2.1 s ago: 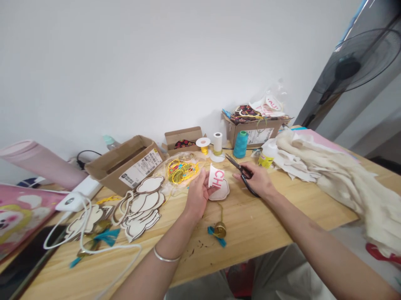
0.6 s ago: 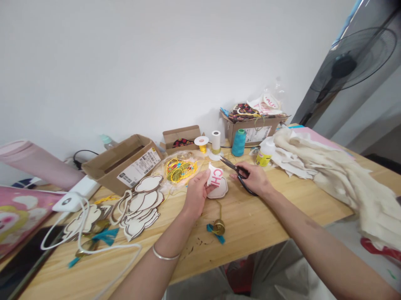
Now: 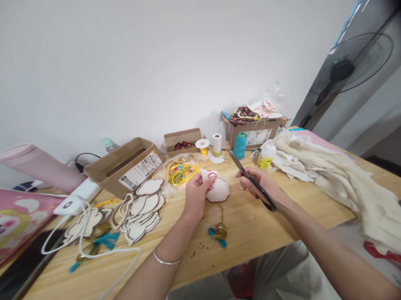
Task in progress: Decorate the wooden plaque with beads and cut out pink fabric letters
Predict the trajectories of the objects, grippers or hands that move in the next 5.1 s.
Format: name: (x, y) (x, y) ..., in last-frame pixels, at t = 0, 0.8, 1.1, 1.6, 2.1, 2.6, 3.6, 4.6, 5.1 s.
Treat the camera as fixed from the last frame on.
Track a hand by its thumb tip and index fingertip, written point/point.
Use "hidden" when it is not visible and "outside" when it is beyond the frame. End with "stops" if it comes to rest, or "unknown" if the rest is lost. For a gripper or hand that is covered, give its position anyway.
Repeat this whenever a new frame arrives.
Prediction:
black scissors: (249, 178) (244, 197) (244, 195) (243, 197) (245, 198) (249, 197) (243, 198) (243, 196) (246, 198)
white fabric piece with pink letters: (209, 178) (215, 182) (216, 183) (216, 183) (217, 184) stops
left hand: (215, 175)/(214, 172) (223, 180)/(218, 174) (224, 179)/(220, 175) (225, 179)/(219, 175) (226, 181)/(220, 176) (227, 183)/(221, 175) (224, 178)/(224, 181) stops
right hand: (237, 179)/(236, 182) (228, 194)/(241, 206) (229, 192)/(239, 203) (228, 194)/(241, 204) (230, 196)/(246, 205) (234, 200)/(250, 206) (228, 195)/(240, 205) (228, 193)/(242, 203) (230, 197)/(245, 204)

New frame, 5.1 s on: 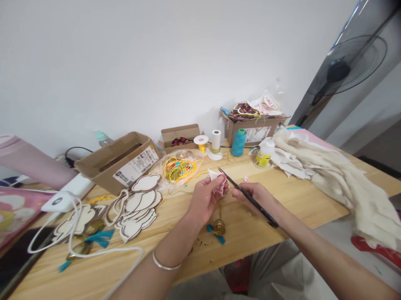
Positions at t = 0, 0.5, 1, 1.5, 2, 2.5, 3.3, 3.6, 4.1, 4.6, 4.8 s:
black scissors: (246, 194) (255, 183) (240, 171) (246, 165) (244, 161) (242, 173) (240, 176) stops
white fabric piece with pink letters: (219, 182) (226, 172) (219, 174) (227, 190) (208, 170) stops
wooden plaque with bell and teal tassel: (222, 194) (222, 194) (222, 194) (222, 194) (204, 173) (192, 171) stops
left hand: (226, 176)/(226, 178) (234, 166)/(234, 169) (223, 167)/(224, 169) (233, 186)/(234, 193) (217, 167)/(214, 170) (216, 162)/(216, 167) (221, 165)/(220, 173) (221, 165)/(220, 173) (220, 164)/(220, 171) (220, 165)/(218, 174) (220, 166)/(217, 175)
right hand: (229, 193)/(245, 201) (246, 177)/(243, 190) (225, 173)/(237, 179) (235, 168)/(235, 172) (234, 159)/(235, 163) (234, 173)/(236, 184) (228, 174)/(234, 185) stops

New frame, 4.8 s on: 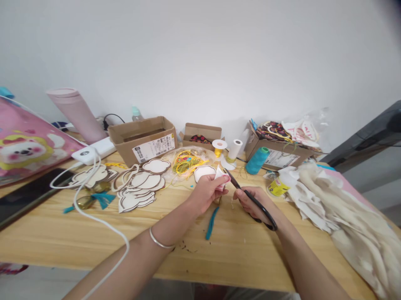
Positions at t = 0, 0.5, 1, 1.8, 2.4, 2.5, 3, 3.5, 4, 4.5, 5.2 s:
right hand: (236, 188)/(236, 202) (236, 191)/(237, 204) (234, 192)/(242, 203) (236, 191)/(237, 204) (236, 193)/(238, 206) (235, 194)/(239, 206) (232, 189)/(236, 201) (238, 191)/(235, 201) (230, 197)/(235, 201) (229, 195)/(234, 201) (231, 200)/(236, 195)

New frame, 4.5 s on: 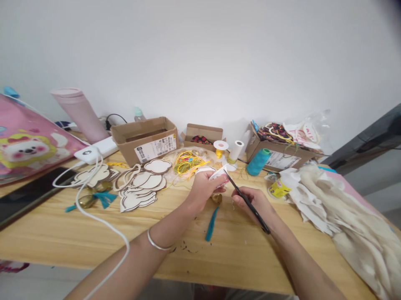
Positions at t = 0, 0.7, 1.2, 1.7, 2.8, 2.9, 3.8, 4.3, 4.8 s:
left hand: (231, 176)/(227, 181) (229, 177)/(227, 181) (231, 181)/(226, 187) stops
right hand: (230, 196)/(235, 202) (233, 201)/(237, 196) (234, 199)/(237, 191) (235, 198)/(238, 198) (237, 197)/(241, 196) (236, 198)/(240, 198) (236, 198)/(238, 202) (236, 197)/(238, 203) (235, 198)/(237, 199)

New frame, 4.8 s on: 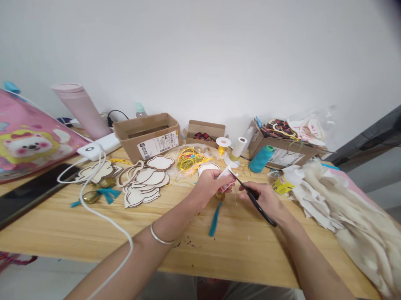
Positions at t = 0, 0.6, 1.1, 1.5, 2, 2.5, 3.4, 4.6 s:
black scissors: (249, 193) (253, 190) (254, 183) (260, 183) (259, 182) (252, 191) (247, 189) (247, 188)
white fabric piece with pink letters: (226, 176) (225, 173) (234, 182) (238, 183) (234, 177) (219, 166) (224, 169) (224, 171)
left hand: (236, 176)/(231, 185) (237, 176)/(233, 177) (242, 189)/(237, 181) (246, 184)/(244, 187) (243, 182)/(239, 180) (227, 166)/(215, 162) (234, 172)/(221, 166) (236, 172)/(224, 166)
right hand: (238, 195)/(240, 195) (243, 193)/(245, 200) (240, 189)/(244, 181) (241, 185)/(248, 179) (242, 183)/(246, 177) (238, 190)/(238, 182) (236, 190)/(246, 195) (237, 190)/(247, 195)

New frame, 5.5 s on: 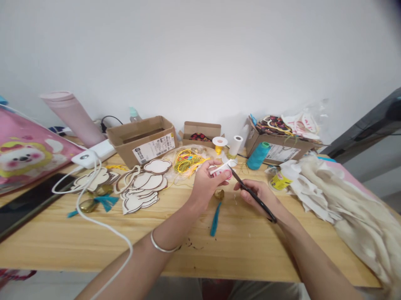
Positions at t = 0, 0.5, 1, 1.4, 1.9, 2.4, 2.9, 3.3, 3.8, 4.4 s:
black scissors: (248, 188) (250, 191) (252, 193) (252, 190) (251, 191) (252, 192) (253, 192) (254, 194) (252, 191) (247, 189)
left hand: (233, 172)/(222, 164) (234, 174)/(224, 165) (234, 178)/(225, 166) (231, 172)/(222, 162) (231, 173)/(222, 163) (231, 174)/(222, 163) (231, 176)/(223, 163) (231, 179)/(224, 164) (228, 171)/(223, 162) (226, 167)/(226, 169)
right hand: (238, 191)/(238, 195) (237, 191)/(239, 198) (238, 195)/(244, 200) (237, 190)/(243, 200) (236, 190)/(242, 200) (237, 192)/(245, 201) (238, 194)/(246, 202) (240, 196)/(249, 203) (237, 191)/(246, 200) (234, 189)/(241, 198)

